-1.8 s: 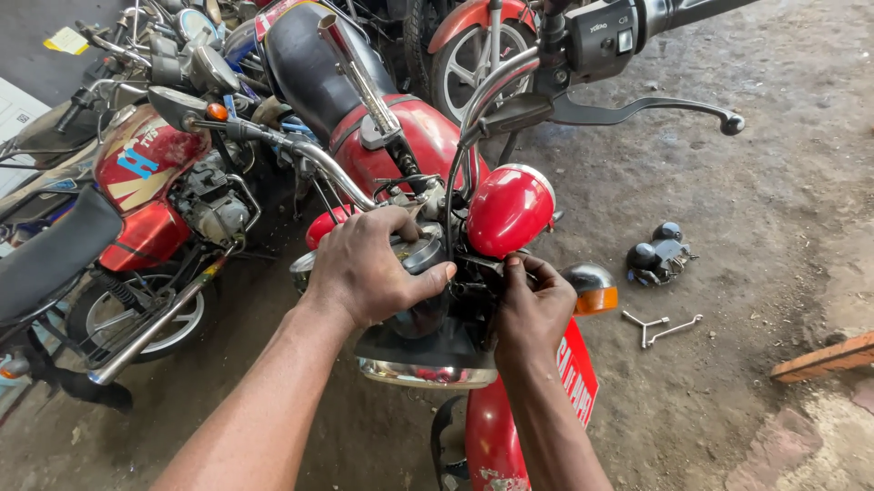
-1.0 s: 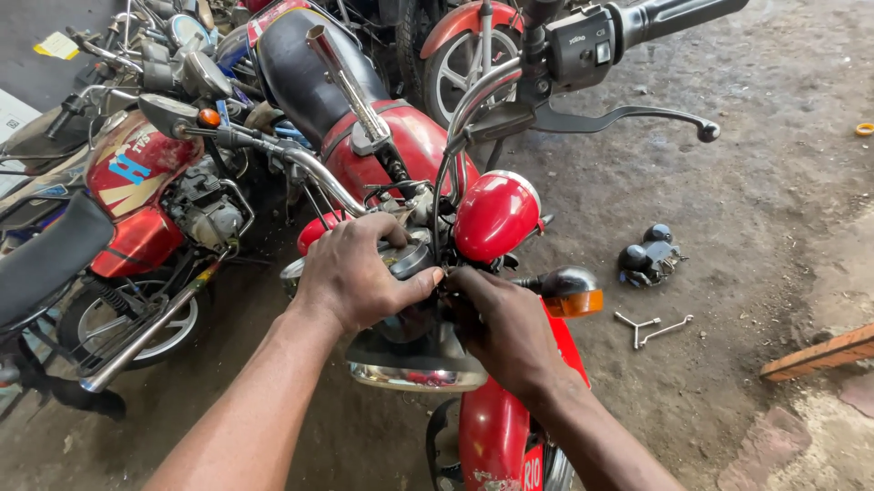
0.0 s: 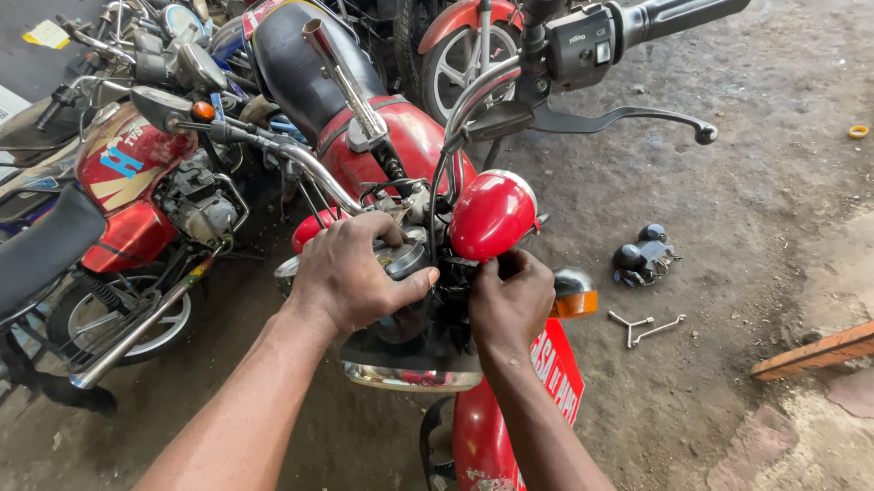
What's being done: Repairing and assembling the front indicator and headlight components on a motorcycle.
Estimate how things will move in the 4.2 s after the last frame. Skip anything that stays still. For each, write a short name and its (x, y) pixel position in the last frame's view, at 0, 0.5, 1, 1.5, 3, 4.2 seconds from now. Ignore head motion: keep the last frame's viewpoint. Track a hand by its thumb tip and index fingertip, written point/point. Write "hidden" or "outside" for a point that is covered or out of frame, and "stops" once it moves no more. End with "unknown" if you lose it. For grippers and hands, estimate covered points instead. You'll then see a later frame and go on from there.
small metal spanner: (467, 263) (454, 271) (451, 280) (469, 269) (462, 274) (468, 267)
right hand: (492, 260)/(488, 261) (454, 281)/(461, 272) (459, 291)/(457, 287) (499, 271)/(495, 262) (477, 287)/(475, 276) (480, 263)/(471, 269)

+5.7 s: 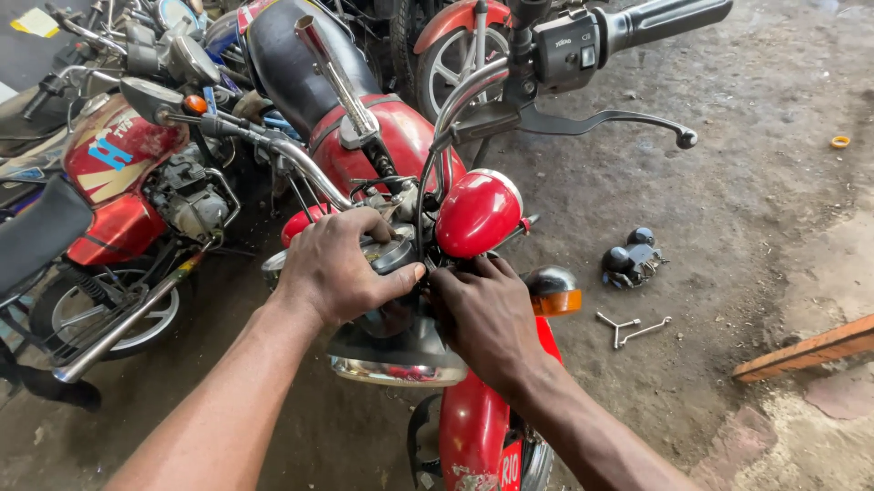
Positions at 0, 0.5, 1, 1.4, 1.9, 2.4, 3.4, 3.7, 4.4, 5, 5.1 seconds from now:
right hand: (433, 302)/(437, 288) (488, 262)/(478, 271) (479, 269)/(479, 269) (475, 262)/(469, 269) (471, 247)/(457, 257) (456, 270)/(454, 266) (497, 265)/(487, 262) (489, 249)/(488, 245) (464, 264)/(466, 263) (464, 269)/(457, 269) (468, 267)/(458, 267)

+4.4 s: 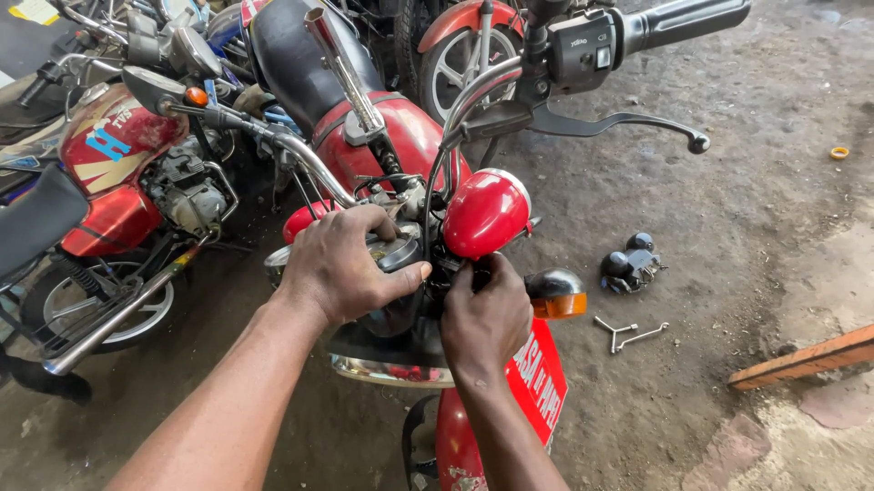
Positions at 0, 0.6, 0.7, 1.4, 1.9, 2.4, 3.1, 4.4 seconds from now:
small metal spanner: (456, 269) (452, 270) (454, 270) (453, 267) (446, 267) (446, 274) (445, 284) (463, 262)
right hand: (470, 265)/(472, 264) (470, 270)/(462, 270) (474, 268)/(464, 268) (473, 261)/(463, 265) (443, 274)/(454, 267) (435, 302)/(432, 291) (457, 287)/(452, 277) (486, 270)/(486, 266)

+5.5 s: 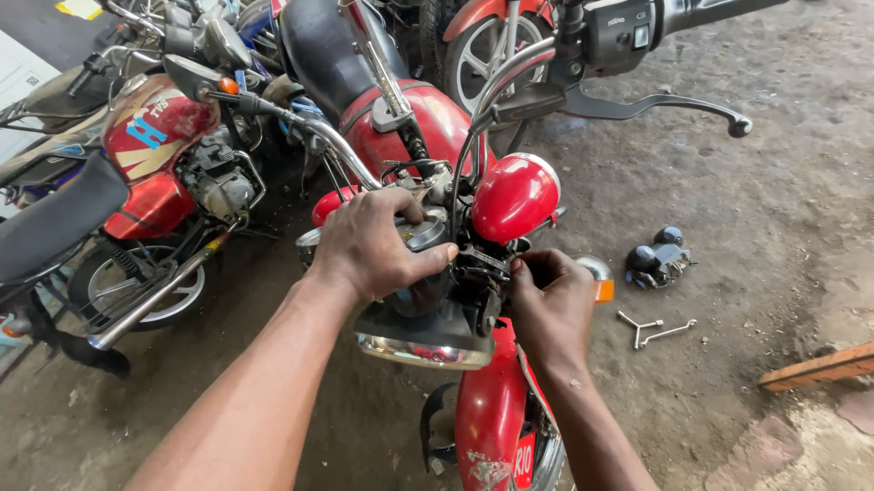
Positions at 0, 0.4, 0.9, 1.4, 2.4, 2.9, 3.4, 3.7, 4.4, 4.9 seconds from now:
right hand: (516, 265)/(510, 261) (513, 246)/(508, 244) (490, 257)/(487, 258) (466, 281)/(456, 274) (520, 240)/(529, 234) (502, 244)/(514, 240) (497, 241)/(512, 243) (458, 256)/(478, 255) (512, 255)/(513, 258) (518, 260)/(508, 250)

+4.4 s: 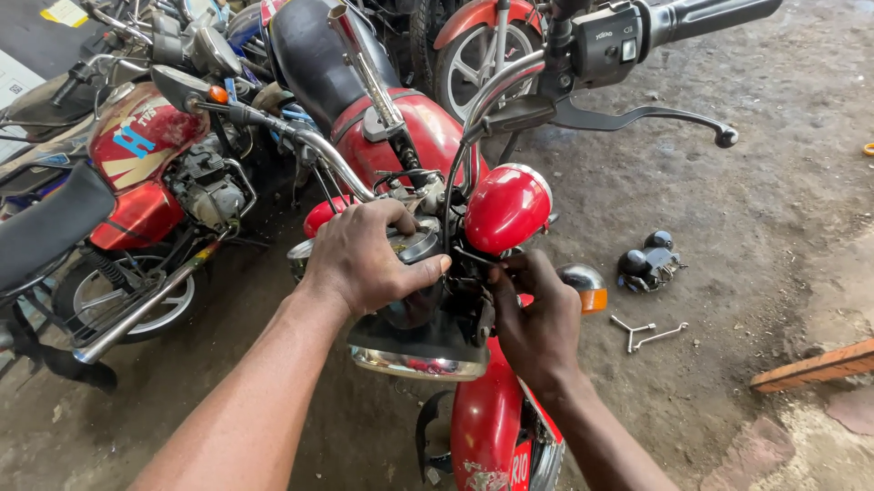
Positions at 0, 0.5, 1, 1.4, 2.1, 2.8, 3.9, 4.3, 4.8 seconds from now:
small metal spanner: (477, 259) (482, 259) (478, 265) (475, 257) (472, 225) (468, 172) hidden hidden hidden
left hand: (445, 265)/(409, 242) (442, 266)/(408, 240) (444, 267)/(411, 243) (445, 269)/(409, 243) (446, 267)/(410, 241) (445, 241)/(412, 239) (305, 99)/(350, 159) (370, 102)/(401, 148) (488, 300)/(488, 279)
right hand: (503, 265)/(504, 267) (509, 269)/(499, 259) (503, 268)/(497, 257) (506, 254)/(504, 243) (456, 286)/(451, 276) (482, 137)/(475, 143) (384, 219)/(395, 201) (438, 204)/(445, 188) (477, 120)/(447, 100)

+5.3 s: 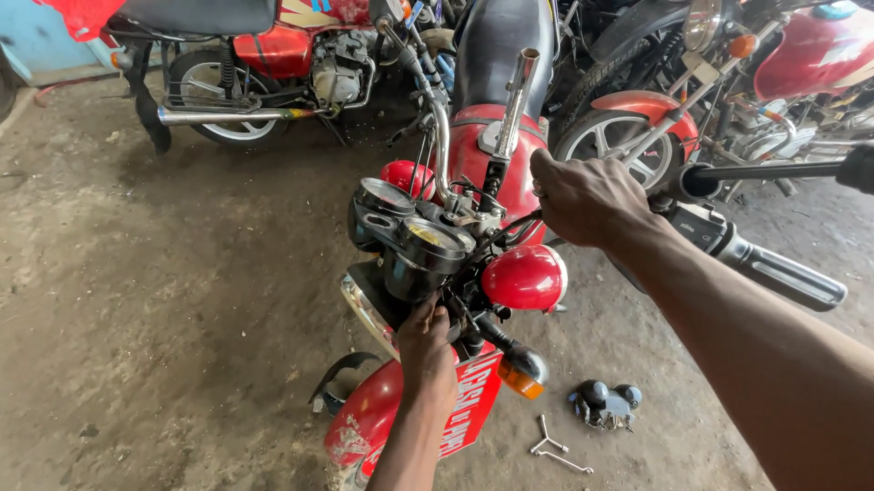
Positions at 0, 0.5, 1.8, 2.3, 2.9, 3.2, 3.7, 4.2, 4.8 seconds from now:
left hand: (442, 308)/(446, 285) (449, 316)/(458, 290) (470, 278)/(469, 274) (474, 268)/(479, 268) (487, 261)/(497, 266) (495, 252)/(501, 255) (500, 242)/(491, 254) (500, 245)/(503, 252) (500, 259)/(493, 243)
right hand: (549, 180)/(555, 191) (519, 220)/(510, 219) (518, 170)/(517, 175) (513, 172)/(509, 170) (509, 179)/(506, 173) (506, 178)/(502, 173) (507, 182)/(503, 176) (504, 183)/(500, 176) (510, 180)/(509, 173)

